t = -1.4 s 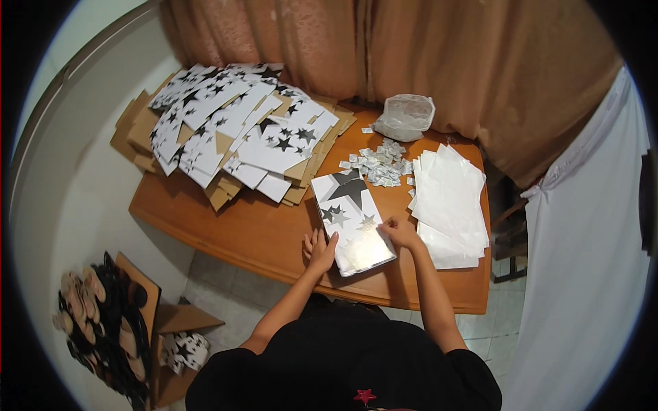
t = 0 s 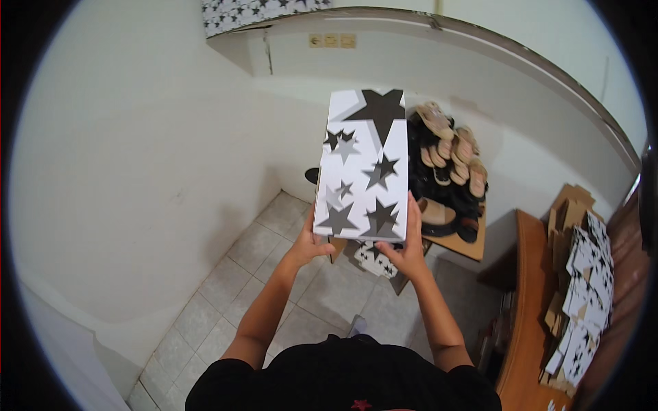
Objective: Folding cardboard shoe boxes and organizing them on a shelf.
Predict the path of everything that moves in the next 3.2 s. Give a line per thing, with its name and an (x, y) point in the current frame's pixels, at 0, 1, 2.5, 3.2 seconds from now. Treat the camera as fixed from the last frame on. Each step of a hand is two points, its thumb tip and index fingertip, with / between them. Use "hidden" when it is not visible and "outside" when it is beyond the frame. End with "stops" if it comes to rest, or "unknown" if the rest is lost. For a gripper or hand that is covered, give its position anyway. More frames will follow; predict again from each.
white shoe box with black stars: (363, 165) outside hidden hidden
left hand: (334, 243)/(324, 202) outside outside outside
right hand: (378, 243)/(410, 198) outside outside outside

